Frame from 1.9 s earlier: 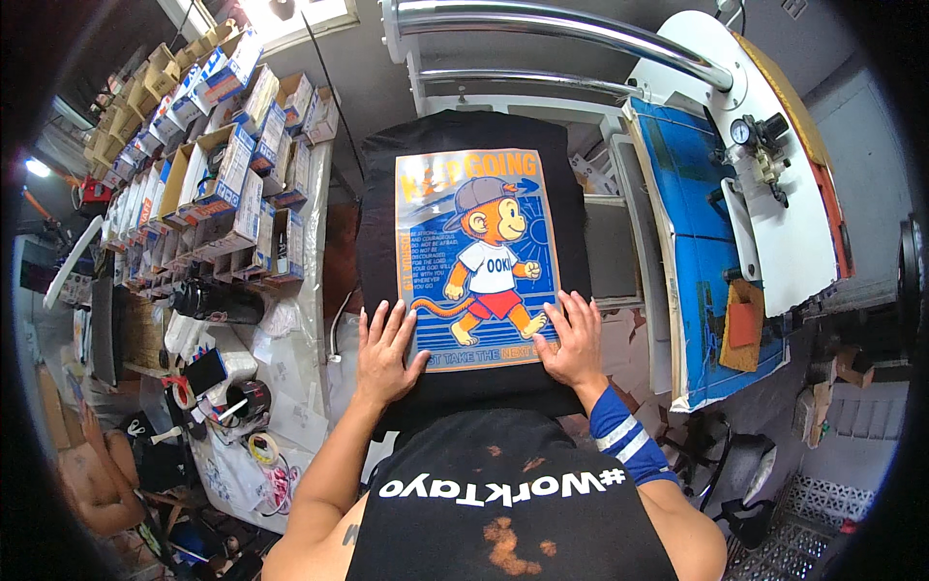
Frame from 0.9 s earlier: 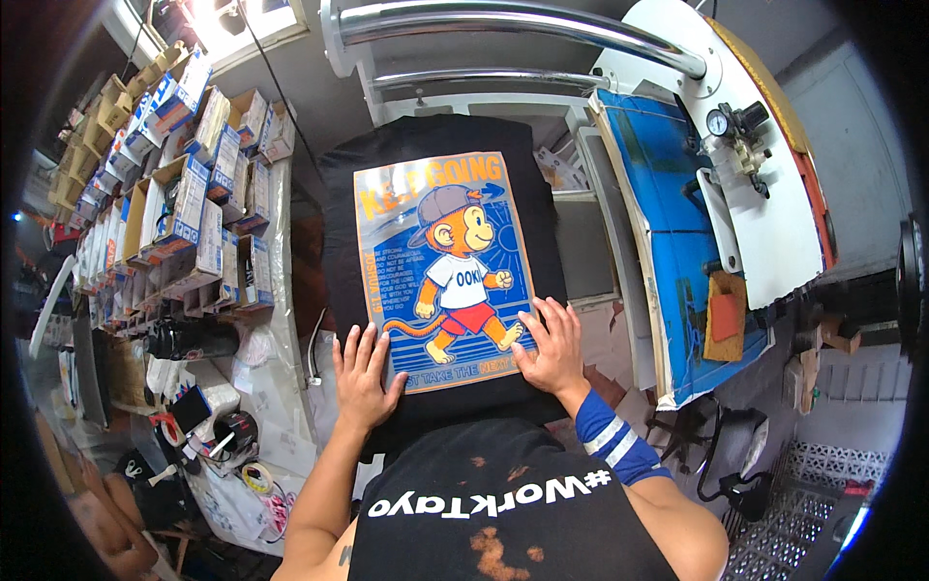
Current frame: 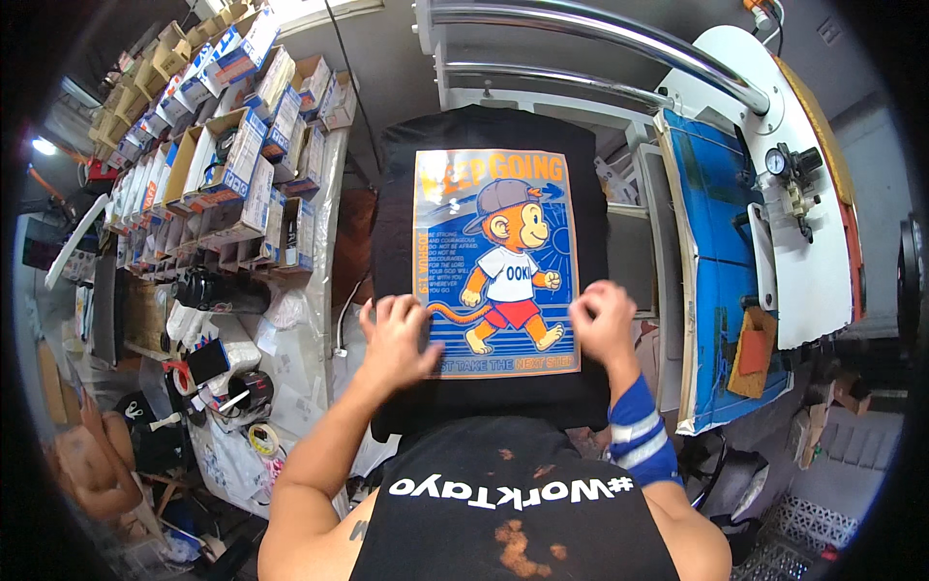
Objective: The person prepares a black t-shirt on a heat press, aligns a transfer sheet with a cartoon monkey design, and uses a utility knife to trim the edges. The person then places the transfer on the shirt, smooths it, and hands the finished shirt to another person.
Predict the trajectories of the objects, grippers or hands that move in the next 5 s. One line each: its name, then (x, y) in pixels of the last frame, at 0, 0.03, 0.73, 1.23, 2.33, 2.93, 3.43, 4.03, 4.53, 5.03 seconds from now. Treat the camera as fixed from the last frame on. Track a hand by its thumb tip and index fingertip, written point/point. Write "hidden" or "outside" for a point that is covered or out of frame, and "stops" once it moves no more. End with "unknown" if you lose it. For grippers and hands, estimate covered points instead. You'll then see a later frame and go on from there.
black t-shirt with monkey transfer: (492, 267) (492, 267) (494, 263) (499, 258) (499, 258) (494, 270) (500, 284) (500, 283) (500, 295) (502, 295)
left hand: (433, 338)/(423, 306) (428, 319)/(419, 294) (362, 157)/(366, 168) (372, 155)/(369, 152) (420, 208)/(420, 191) (374, 304)/(385, 310) (340, 340)/(346, 329) (346, 339)/(351, 324) (415, 377)/(420, 358) (412, 376)/(418, 358)
right hand: (580, 304)/(585, 294) (591, 282)/(596, 277) (611, 165)/(606, 165) (608, 164)/(612, 162) (553, 204)/(561, 184) (614, 304)/(602, 312) (626, 336)/(618, 331) (632, 338)/(626, 332) (564, 378)/(577, 355) (564, 378)/(576, 356)

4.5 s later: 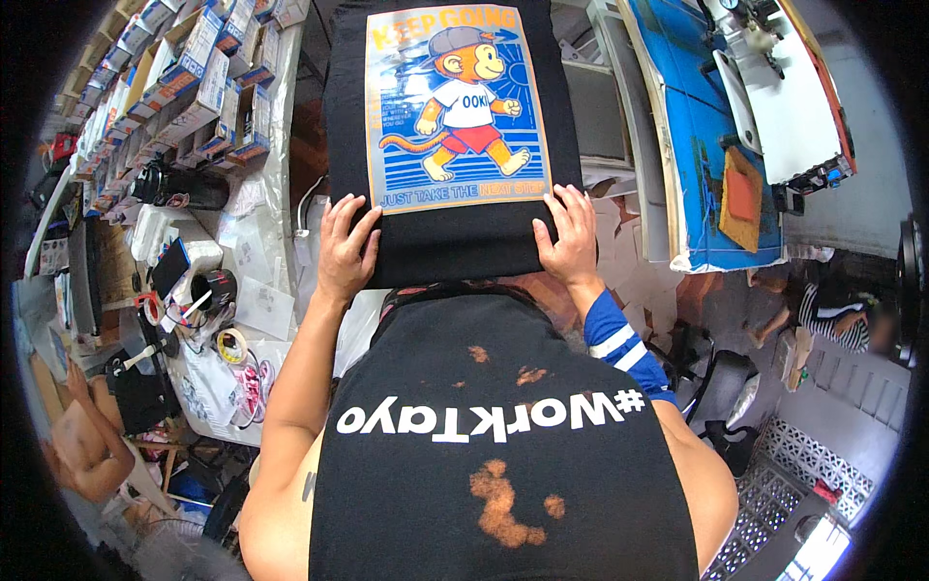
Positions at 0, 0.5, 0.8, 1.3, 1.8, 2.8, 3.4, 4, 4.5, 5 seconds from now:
black t-shirt with monkey transfer: (456, 134) (457, 134) (459, 136) (453, 135) (456, 132) (455, 138) (455, 136) (532, 539) stops
blue and white heat press head: (726, 119) (726, 119) (726, 119) (726, 119) (726, 119) (726, 119) (726, 119) (726, 119) (721, 95) (657, 86)
left hand: (374, 233)/(377, 209) (371, 232)/(375, 209) (320, 178)/(331, 174) (301, 218)/(305, 207) (305, 222)/(305, 205) (370, 227)/(377, 206) (307, 211)/(320, 207) (308, 234)/(311, 223) (341, 298)/(340, 292) (386, 339)/(386, 335)
right hand: (537, 222)/(548, 196) (537, 222)/(546, 197) (583, 172)/(573, 178) (607, 191)/(606, 184) (605, 193)/(606, 186) (546, 216)/(551, 194) (604, 186)/(594, 182) (676, 168)/(683, 159) (772, 168)/(782, 184) (699, 141)/(722, 144)

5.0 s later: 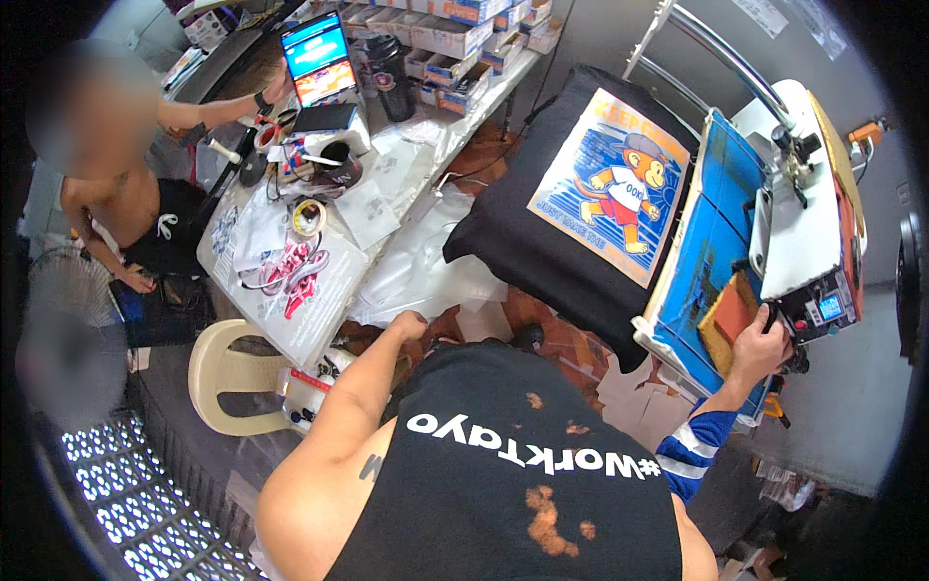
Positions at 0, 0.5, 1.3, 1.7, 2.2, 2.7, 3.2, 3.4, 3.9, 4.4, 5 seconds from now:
blue and white heat press head: (755, 254) (714, 261) (660, 308) (602, 445) stops
beige t-shirt with monkey print: hidden outside outside (345, 579) outside outside outside stops
left hand: (425, 327)/(425, 325) (409, 377)/(409, 376) (392, 566)/(388, 562) outside outside outside outside (373, 580)/outside (361, 577)/outside (341, 578)/outside (334, 578)/(326, 580)
right hand: (765, 301)/(778, 316) (726, 229)/(806, 225) (716, 173)/(754, 165) (449, 455)/(436, 446) (412, 534)/(405, 524) (426, 531)/(420, 520) (456, 490)/(457, 476) (460, 496)/(460, 481) (467, 490)/(474, 478) (470, 485)/(473, 472) (598, 367)/(600, 359)

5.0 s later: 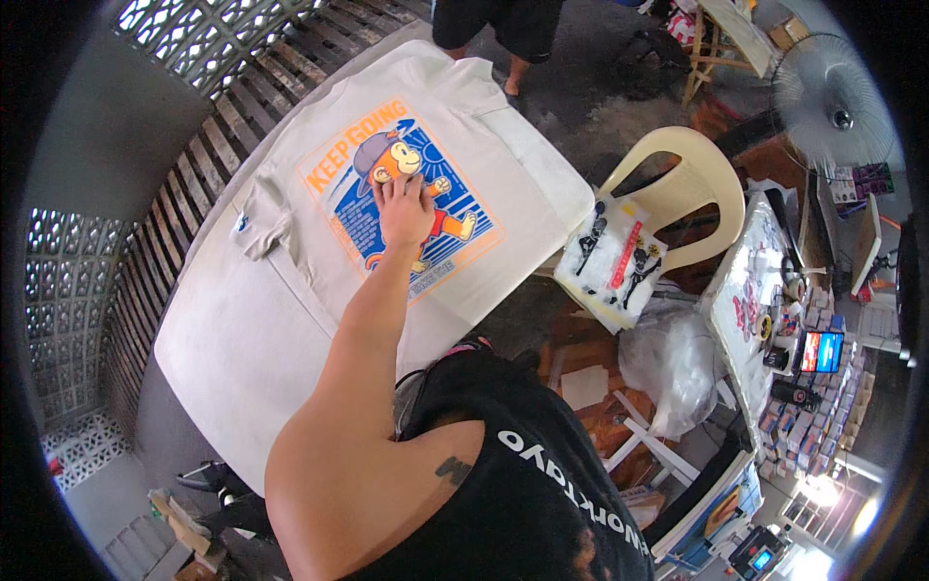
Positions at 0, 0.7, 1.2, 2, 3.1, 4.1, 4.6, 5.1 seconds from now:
blue and white heat press head: (729, 526) (729, 526) (729, 526) (729, 526) (729, 526) (729, 526) (729, 526) (757, 518)
beige t-shirt with monkey print: (409, 211) (409, 211) (406, 217) (363, 220) (334, 266) (427, 217) stops
small clear transfer film: hidden (242, 231) (242, 231) (278, 172) (332, 190) (640, 383) (682, 362) hidden
left hand: (426, 192)/(417, 174) (429, 192)/(411, 169) (256, 242)/(244, 257) (269, 194)/(272, 192) (319, 228)/(323, 234) (442, 220)/(428, 190) (517, 285)/(526, 264) (682, 378)/(680, 375)
right hand: (660, 502)/(660, 502) (644, 449)/(647, 446) (647, 457)/(652, 452) (574, 240)/(571, 221) (348, 186)/(355, 181) (634, 392)/(634, 395) (682, 384)/(683, 382) (761, 504)/(758, 514)

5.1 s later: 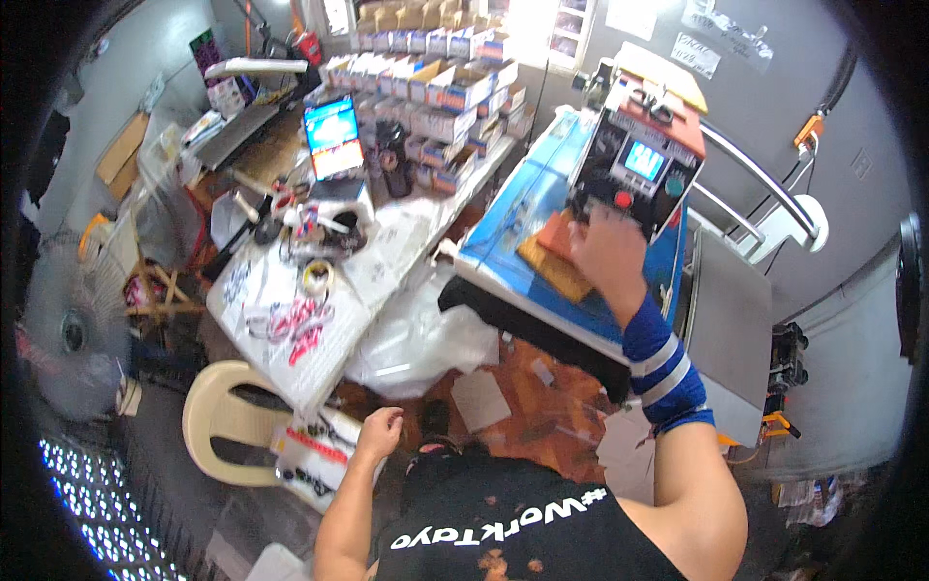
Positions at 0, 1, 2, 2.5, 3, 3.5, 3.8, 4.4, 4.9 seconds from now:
black t-shirt with monkey transfer: (530, 331) (575, 253) (571, 248) (477, 284) hidden outside outside stops
blue and white heat press head: (602, 211) (717, 273) (773, 310) stops
left hand: (400, 418)/(401, 411) (459, 255)/(464, 266) (429, 265)/(437, 269) (301, 406)/(313, 393) unknown
right hand: (573, 219)/(595, 212) (741, 298)/(745, 314) (646, 335)/(639, 338) (598, 58)/(606, 23) unknown

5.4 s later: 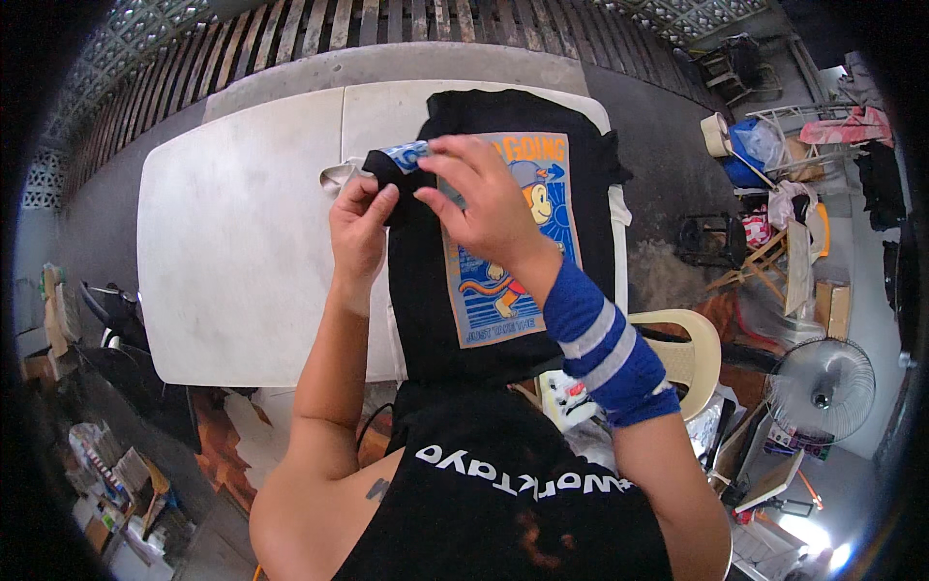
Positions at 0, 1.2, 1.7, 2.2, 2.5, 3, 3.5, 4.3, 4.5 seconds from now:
black t-shirt with monkey transfer: (496, 254) (505, 253) (514, 253) (507, 254) (507, 254) (507, 254) (504, 252) (513, 263) (513, 263)
small clear transfer film: (408, 154) (458, 160) (573, 268) (541, 486) (541, 503) hidden hidden hidden hidden
left hand: (388, 188)/(381, 191) (425, 237)/(406, 235) (455, 282)/(446, 277) (445, 221)/(437, 185) (477, 257)/(477, 217) (403, 257)/(399, 242) (393, 134)/(383, 130) (474, 179)/(467, 182) (483, 164)/(476, 182)
right hand: (428, 194)/(432, 169) (474, 139)/(476, 142) (582, 267)/(585, 264) (531, 492)/(532, 498) (554, 497)/(549, 495) (526, 430)/(528, 427) (597, 338)/(608, 339) (601, 347)/(601, 354) (591, 345)/(592, 351)

